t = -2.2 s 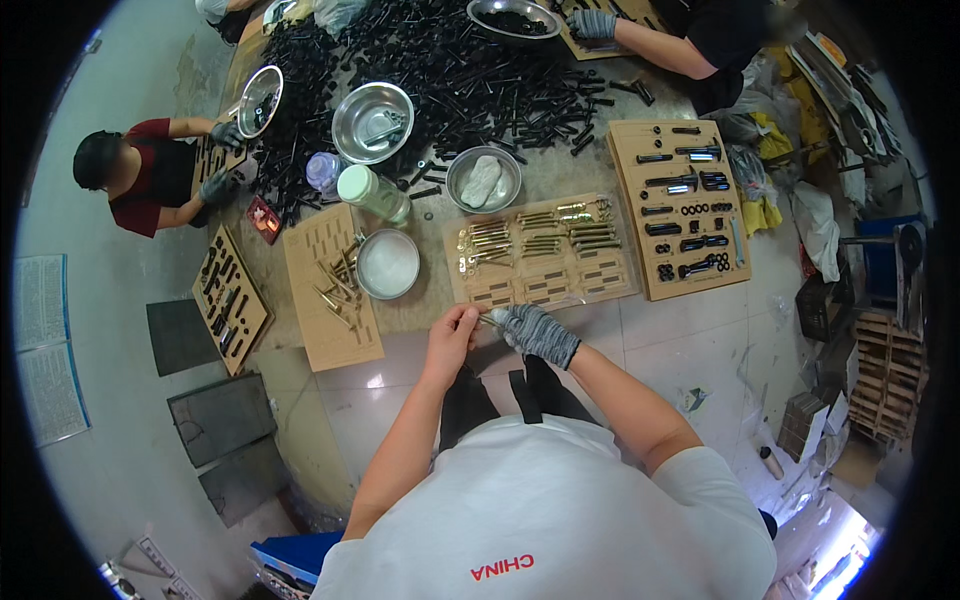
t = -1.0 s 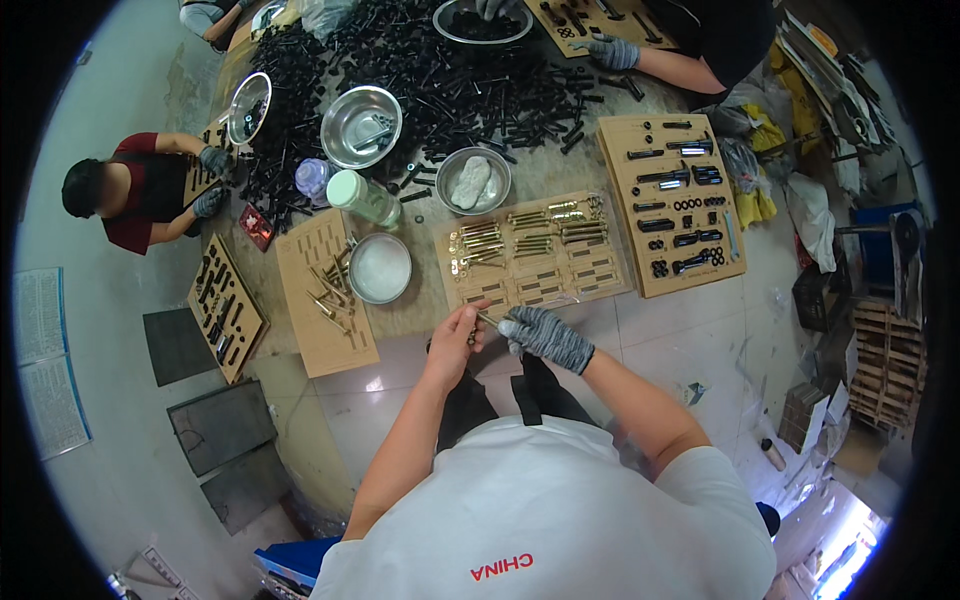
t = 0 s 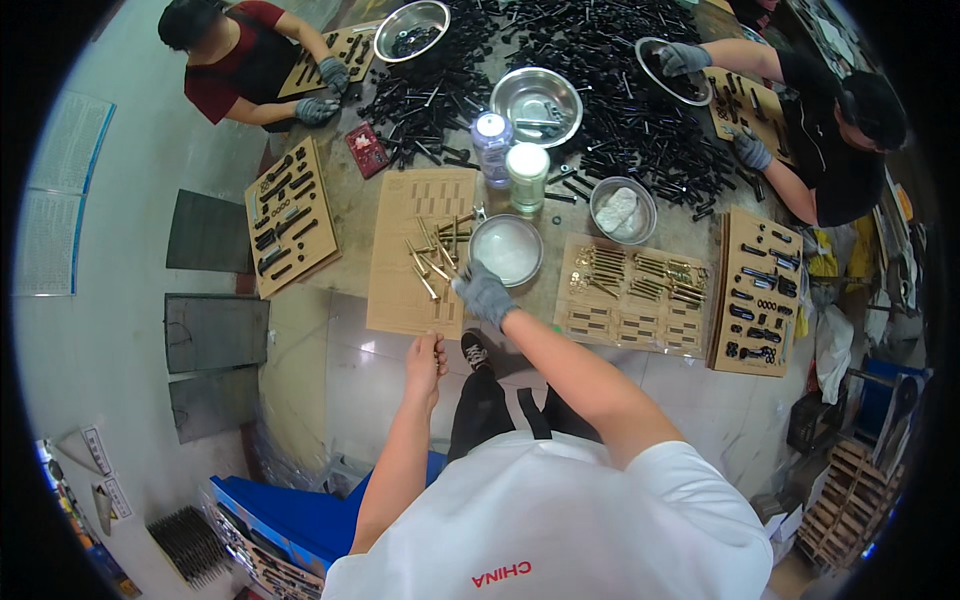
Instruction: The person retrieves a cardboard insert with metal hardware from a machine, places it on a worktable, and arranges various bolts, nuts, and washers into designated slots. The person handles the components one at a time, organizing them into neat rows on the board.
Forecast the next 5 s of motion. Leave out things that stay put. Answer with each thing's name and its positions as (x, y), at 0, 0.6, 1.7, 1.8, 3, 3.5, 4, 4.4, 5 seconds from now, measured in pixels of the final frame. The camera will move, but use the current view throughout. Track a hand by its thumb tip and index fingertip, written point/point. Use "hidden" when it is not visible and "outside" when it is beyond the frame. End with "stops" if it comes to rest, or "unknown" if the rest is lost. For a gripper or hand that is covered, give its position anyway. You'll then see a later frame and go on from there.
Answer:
handful of brass bolts: (439, 358) (480, 348) (547, 331) (547, 332) (562, 358) (585, 351) (568, 343) (506, 351) (422, 360)
long brass bolt: hidden hidden (593, 339) (592, 336) (681, 297) (683, 307) stops
long brass bolt: hidden hidden hidden hidden hidden hidden (579, 336) (507, 343) (482, 243)
left hand: (434, 332)/(440, 339) (479, 329)/(487, 337) (568, 327)/(569, 332) (568, 327)/(569, 333) (575, 333)/(578, 339) (589, 325)/(597, 333) (569, 325)/(576, 326) (487, 328)/(496, 330) (417, 335)/(432, 344)
right hand: (452, 282)/(465, 271) (684, 293)/(683, 288) (597, 332)/(593, 338) (589, 336)/(587, 342) (674, 307)/(684, 298) (607, 345)/(601, 338) (574, 345)/(570, 342) (505, 336)/(503, 351) (490, 258)/(494, 243)

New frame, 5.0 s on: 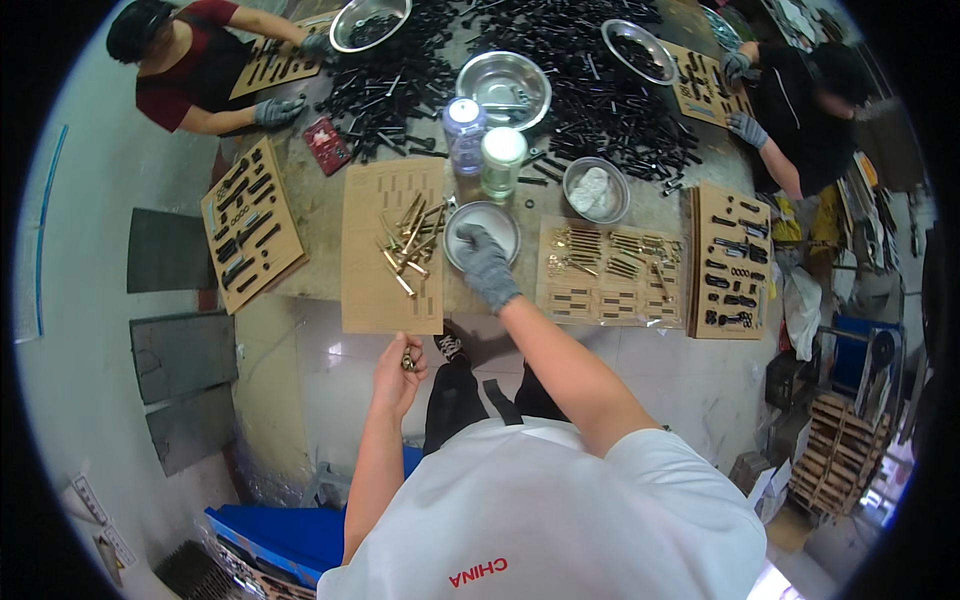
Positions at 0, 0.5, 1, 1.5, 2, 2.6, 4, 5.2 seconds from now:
handful of brass bolts: (408, 360) (503, 345) (485, 347) (395, 369) (402, 340) hidden hidden hidden
long brass bolt: (660, 279) (650, 285) (502, 339) hidden hidden hidden hidden hidden
left hand: (401, 335)/(417, 342) (508, 317)/(515, 315) (481, 321)/(494, 327) (379, 347)/(396, 351) (393, 335)/(401, 331) (578, 414)/(579, 409) (406, 308)/(412, 305) (361, 319)/(352, 320)
right hand: (465, 247)/(467, 232) (638, 273)/(638, 276) (499, 345)/(505, 345) (425, 317)/(431, 306) (404, 312)/(405, 309) (564, 393)/(567, 387) (517, 317)/(513, 316) (531, 285)/(527, 289)

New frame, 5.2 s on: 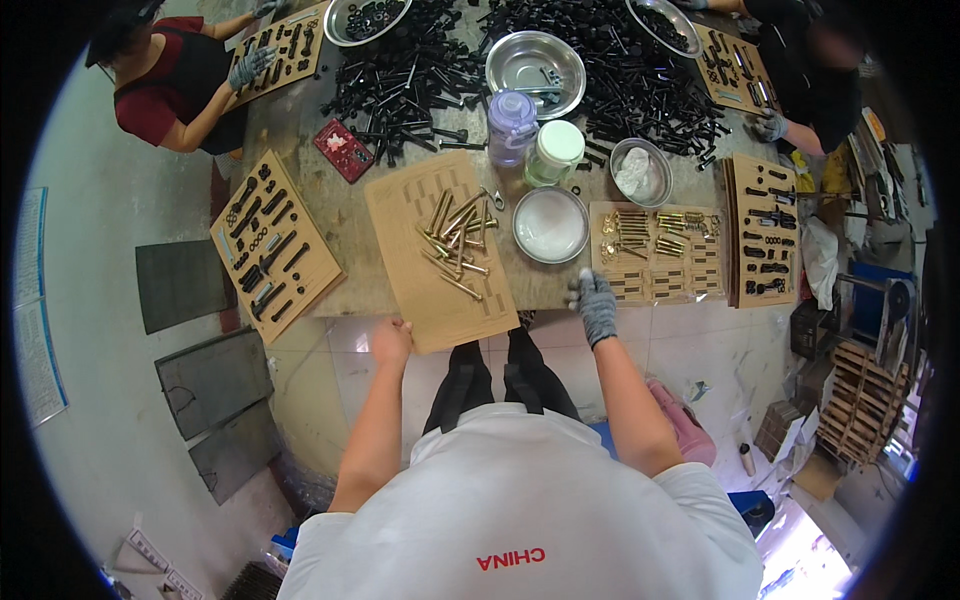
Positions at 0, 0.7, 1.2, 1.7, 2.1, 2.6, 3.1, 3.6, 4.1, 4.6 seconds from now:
printed cardboard sheet: (441, 252) (467, 281) (470, 282) (467, 281) (469, 277) (478, 277) stops
pile of long brass bolts: (456, 237) (456, 237) (463, 231) (443, 189) (435, 196) stops
bunch of short brass bolts: (631, 232) (631, 232) (631, 232) (631, 232) (631, 232) (631, 232) (640, 227) (633, 237) (500, 284) (487, 270)
left hand: (408, 325)/(399, 328) (483, 341)/(476, 331) (470, 278)/(497, 269) (435, 220)/(466, 205) (463, 346)/(487, 310) (479, 340)/(502, 304) (496, 329)/(496, 304) (511, 332)/(511, 315) (470, 316)/(446, 275) (478, 298)/(481, 263)
right hand: (581, 271)/(576, 275) (547, 309)/(550, 315) (539, 328)/(543, 333) (555, 327)/(567, 327) (579, 251)/(583, 245) (586, 250)/(590, 243) (631, 246)/(626, 211) (626, 241)/(625, 239) (504, 298)/(502, 290) (657, 250)/(662, 223)

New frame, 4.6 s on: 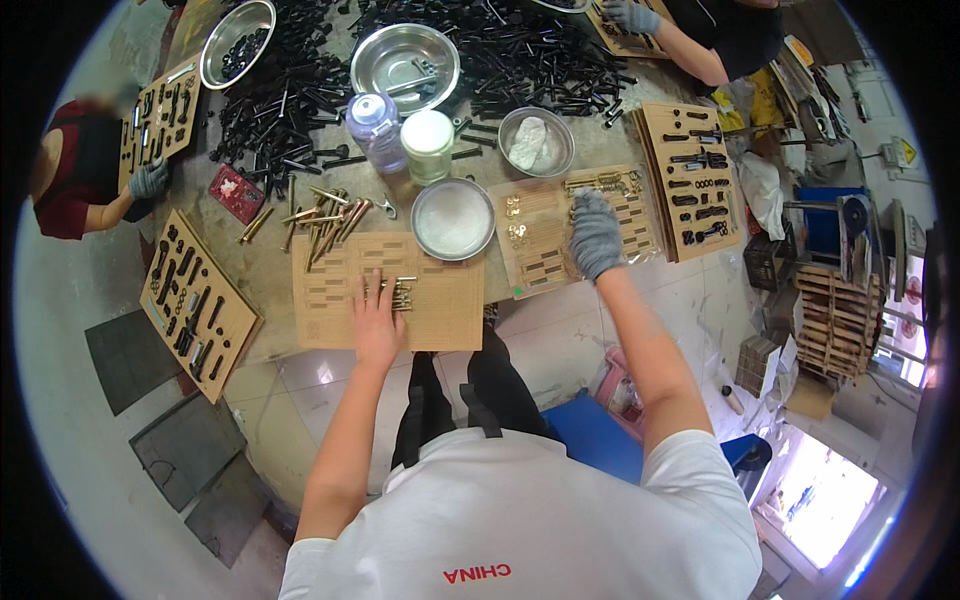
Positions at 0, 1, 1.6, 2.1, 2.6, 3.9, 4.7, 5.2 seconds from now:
bunch of short brass bolts: (588, 196) (591, 222) (397, 262) (430, 287) (441, 287) stops
left hand: (394, 313)/(388, 278) (374, 320)/(361, 289) (386, 311)/(375, 275) (379, 301)/(377, 267) (526, 265)/(528, 247) (594, 196)/(587, 189) (593, 198)/(587, 191) (605, 196)/(595, 195)
right hand: (574, 222)/(574, 192) (583, 225)/(583, 218) (386, 265)/(389, 259) (442, 292)/(437, 268) (624, 208)/(629, 201) (622, 188)/(624, 194) (605, 196)/(618, 196) (612, 192)/(616, 189)

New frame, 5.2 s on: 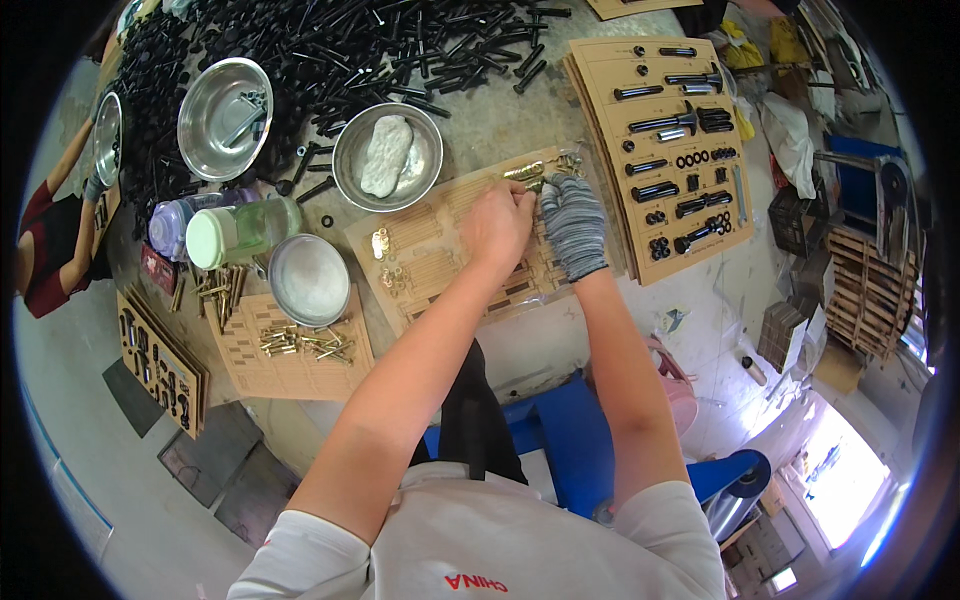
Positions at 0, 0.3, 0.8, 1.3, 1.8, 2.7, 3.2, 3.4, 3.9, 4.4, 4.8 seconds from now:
brass sleeves: (534, 184) (541, 198) (307, 370) (263, 372) (266, 374) stops
brass sleeves: (523, 171) (523, 171) hidden hidden hidden (519, 175) (522, 193) (443, 281) (269, 394) (263, 387) (265, 386)
left hand: (528, 195)/(517, 194) (536, 201)/(528, 203) (312, 374)/(312, 370) (269, 377)/(263, 372) (268, 379)/(259, 367) (510, 191)/(500, 182) (516, 199)/(508, 199) (441, 283)/(438, 280) (278, 390)/(279, 389) (274, 386)/(265, 378) (280, 386)/(268, 378)
right hand: (542, 186)/(552, 177) (549, 199)/(550, 189) (320, 367)/(321, 355) (277, 371)/(279, 357) (284, 378)/(275, 361) (544, 177)/(545, 168) (529, 204)/(534, 194) (458, 286)/(463, 277) (283, 391)/(285, 382) (285, 382)/(288, 372) (292, 385)/(293, 375)

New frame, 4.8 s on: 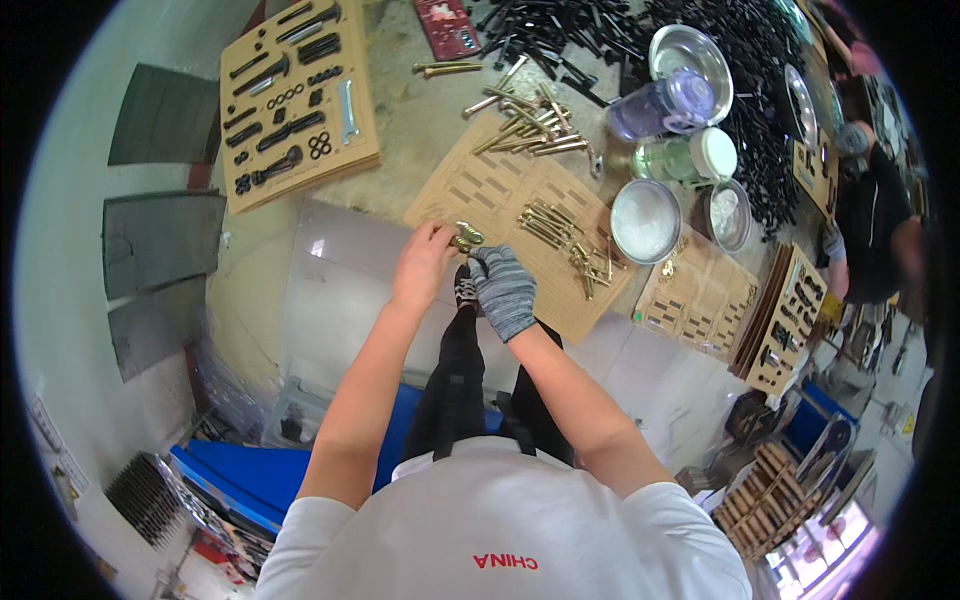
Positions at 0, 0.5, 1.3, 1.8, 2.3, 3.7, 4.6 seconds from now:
small brass nuts: (751, 291) (751, 291) (748, 287) (750, 286) (750, 287) (743, 296) (481, 176)
left hand: (452, 254)/(451, 235) (580, 290)/(585, 277) (739, 285)/(750, 279) (744, 286)/(752, 280) (740, 286)/(747, 283) (736, 298)/(738, 291) (471, 181)/(475, 170)
right hand: (473, 264)/(479, 256) (730, 303)/(744, 304) (731, 292)/(737, 288) (735, 288)/(741, 286) (733, 293)/(740, 289) (736, 300)/(736, 296) (485, 185)/(492, 178)

